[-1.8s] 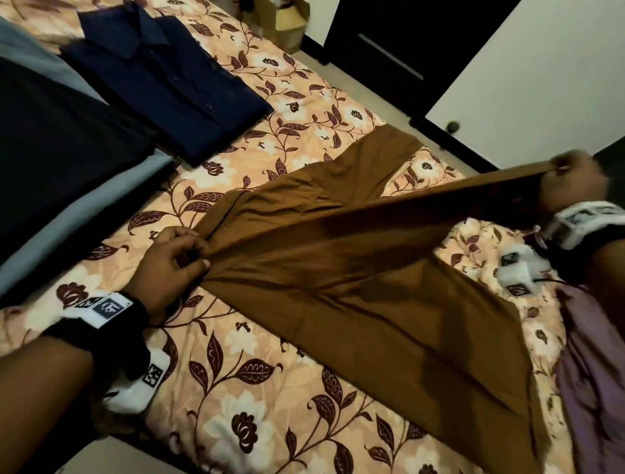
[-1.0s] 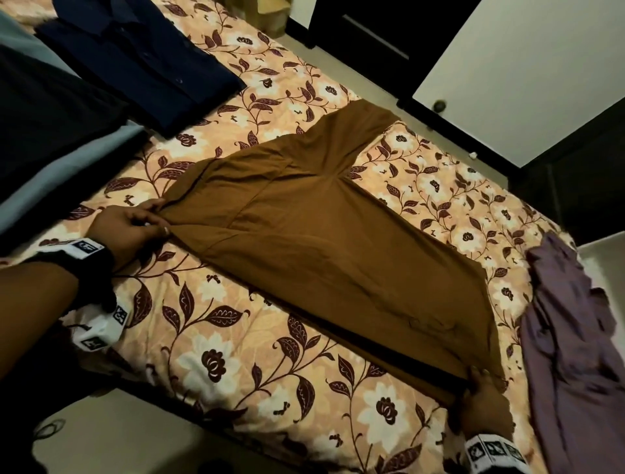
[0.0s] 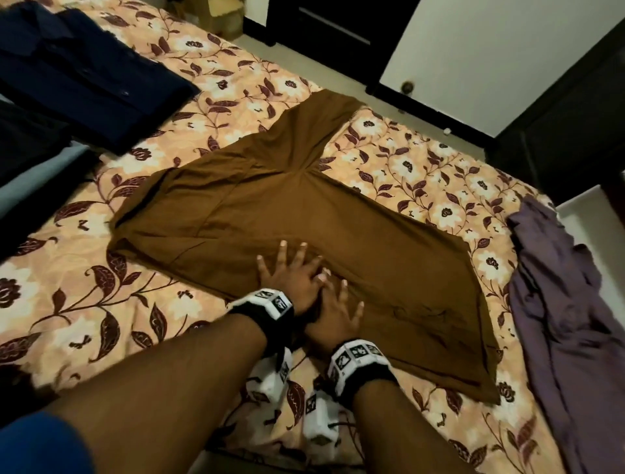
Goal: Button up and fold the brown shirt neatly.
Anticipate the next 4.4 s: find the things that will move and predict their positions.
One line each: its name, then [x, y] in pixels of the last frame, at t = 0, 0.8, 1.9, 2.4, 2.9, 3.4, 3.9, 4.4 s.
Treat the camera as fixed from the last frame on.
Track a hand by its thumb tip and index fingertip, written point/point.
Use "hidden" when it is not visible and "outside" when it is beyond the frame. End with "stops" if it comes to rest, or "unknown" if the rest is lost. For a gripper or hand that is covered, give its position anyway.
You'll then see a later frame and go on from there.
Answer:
brown shirt: [312, 235] [330, 246] [316, 247] [315, 240] [317, 247] [323, 249] [318, 335] [313, 316]
left hand: [322, 280]/[324, 261] [332, 300]/[338, 271] [238, 272]/[250, 243] [337, 307]/[343, 276] [159, 281]/[189, 255] [151, 278]/[166, 251] [243, 383]/[248, 354] [319, 395]/[320, 354]
right hand: [287, 316]/[313, 271] [382, 331]/[402, 295] [479, 377]/[496, 369] [342, 315]/[360, 284] [445, 392]/[443, 366] [489, 403]/[478, 372] [448, 441]/[452, 428] [394, 410]/[409, 371]

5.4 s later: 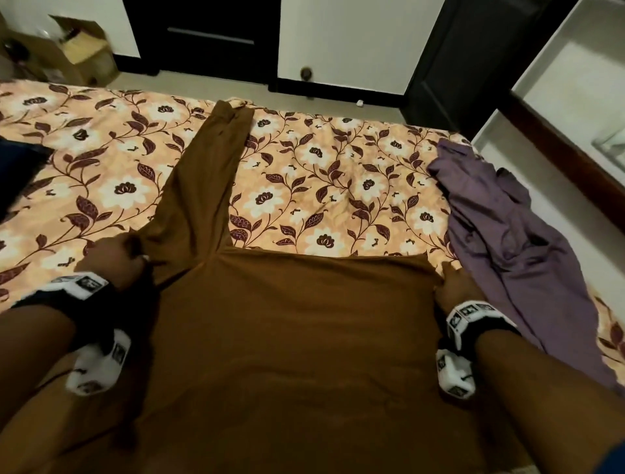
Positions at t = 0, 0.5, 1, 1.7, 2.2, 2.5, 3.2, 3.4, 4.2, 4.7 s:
brown shirt: [273, 342] [270, 336] [249, 380] [198, 391] [188, 407] [240, 427] [258, 404] [253, 400] [268, 405] [258, 406]
left hand: [150, 258]/[139, 248] [139, 222]/[141, 221] [66, 341]/[61, 331] [83, 408]/[86, 411] [71, 425]/[63, 423] [39, 404]/[41, 425] [72, 325]/[70, 336] [52, 322]/[55, 327] [76, 374]/[57, 339] [197, 365]/[207, 326]
right hand: [435, 285]/[439, 266] [442, 257]/[431, 255] [491, 362]/[484, 359] [177, 268]/[135, 251] unknown

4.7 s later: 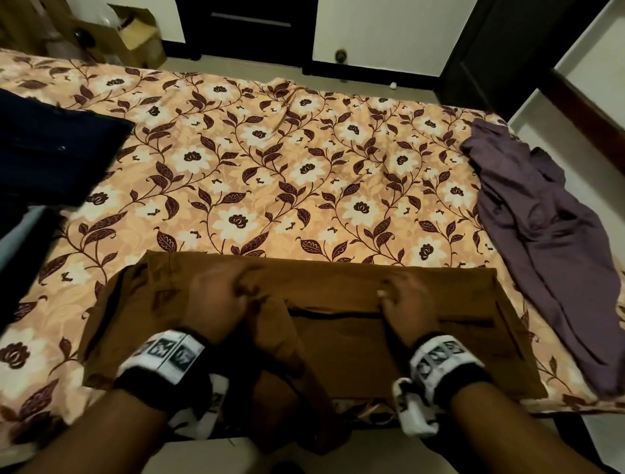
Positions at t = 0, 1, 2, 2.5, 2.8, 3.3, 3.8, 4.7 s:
brown shirt: [308, 327] [325, 333] [320, 351] [308, 378] [308, 378] [305, 349] [306, 337] [329, 330]
left hand: [263, 289]/[271, 260] [213, 283]/[213, 254] [254, 419]/[236, 441] [237, 406]/[218, 433] [206, 396]/[191, 418] [259, 348]/[248, 314] [194, 338]/[187, 320] [204, 266]/[200, 265]
right hand: [371, 293]/[374, 275] [399, 290]/[428, 268] [276, 445]/[283, 430] [238, 454]/[259, 435] [331, 451]/[327, 439] [439, 349]/[447, 314] [424, 381]/[419, 367] [455, 271]/[448, 270]

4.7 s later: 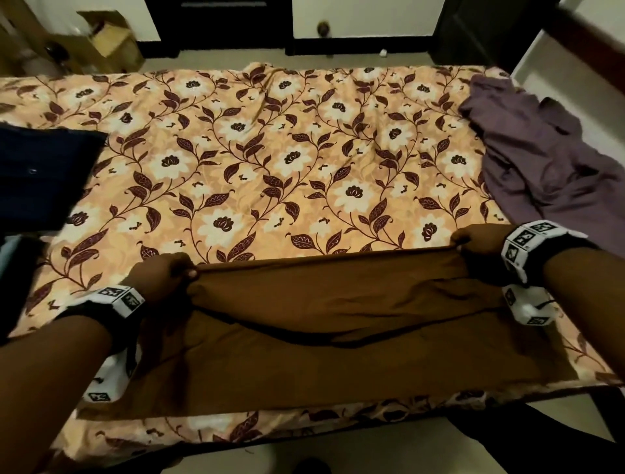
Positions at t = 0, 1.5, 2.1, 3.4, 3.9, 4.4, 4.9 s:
brown shirt: [332, 327] [298, 331] [312, 327] [283, 333] [283, 335] [288, 331] [297, 328]
left hand: [192, 275]/[189, 274] [278, 283]/[276, 260] [290, 286]/[262, 255] [400, 326]/[395, 286] [428, 353]/[421, 315] [444, 313]/[438, 278] [427, 318]/[409, 282]
right hand: [464, 248]/[456, 247] [316, 334]/[325, 325] [382, 286]/[394, 257] [497, 286]/[534, 261] [421, 336]/[409, 302] [439, 320]/[445, 290] [412, 302]/[416, 269]

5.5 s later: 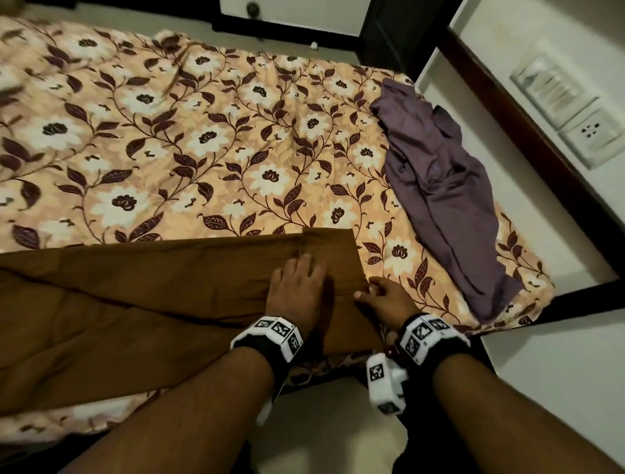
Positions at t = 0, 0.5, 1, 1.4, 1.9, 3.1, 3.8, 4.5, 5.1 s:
brown shirt: [181, 313] [112, 313] [104, 310] [177, 304] [167, 312] [167, 316] [88, 298] [206, 307] [211, 310]
left hand: [319, 290]/[326, 262] [207, 279]/[203, 290] outside [96, 304]/[50, 265] [153, 279]/[138, 246] [109, 370]/[25, 359] outside [195, 316]/[188, 284] [202, 265]/[204, 265]
right hand: [358, 293]/[364, 283] [185, 363]/[202, 347] [181, 296]/[205, 280] [256, 273]/[269, 254] [151, 289]/[145, 267] [214, 364]/[220, 310] [102, 259]/[72, 250] [207, 323]/[220, 282] [203, 332]/[220, 296]

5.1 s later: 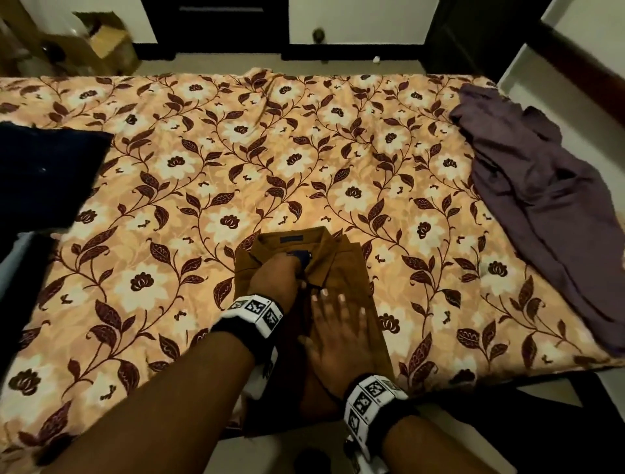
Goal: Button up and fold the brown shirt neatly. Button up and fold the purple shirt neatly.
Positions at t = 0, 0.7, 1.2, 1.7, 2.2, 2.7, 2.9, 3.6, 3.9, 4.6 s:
brown shirt: [308, 323] [305, 319] [310, 320] [119, 214] outside [6, 169] stops
purple shirt: [547, 200] [547, 200] [547, 200] [547, 200] [547, 200] [547, 200] [547, 200] [579, 211] [495, 418] [412, 461]
left hand: [302, 279]/[302, 279] [287, 306]/[275, 275] [266, 302]/[247, 292] [22, 204]/outside outside [198, 214]/[194, 193] [338, 236]/[342, 221] [508, 309]/[487, 244] [298, 473]/[283, 437] [166, 464]/[221, 456]
right hand: [303, 343]/[315, 309] [325, 317]/[329, 284] [355, 316]/[365, 308] [125, 146]/[125, 138] [13, 186]/[22, 155] [211, 225]/[217, 212] [389, 249]/[390, 230] [492, 248]/[479, 256] outside/[269, 424] [438, 401]/[444, 336]

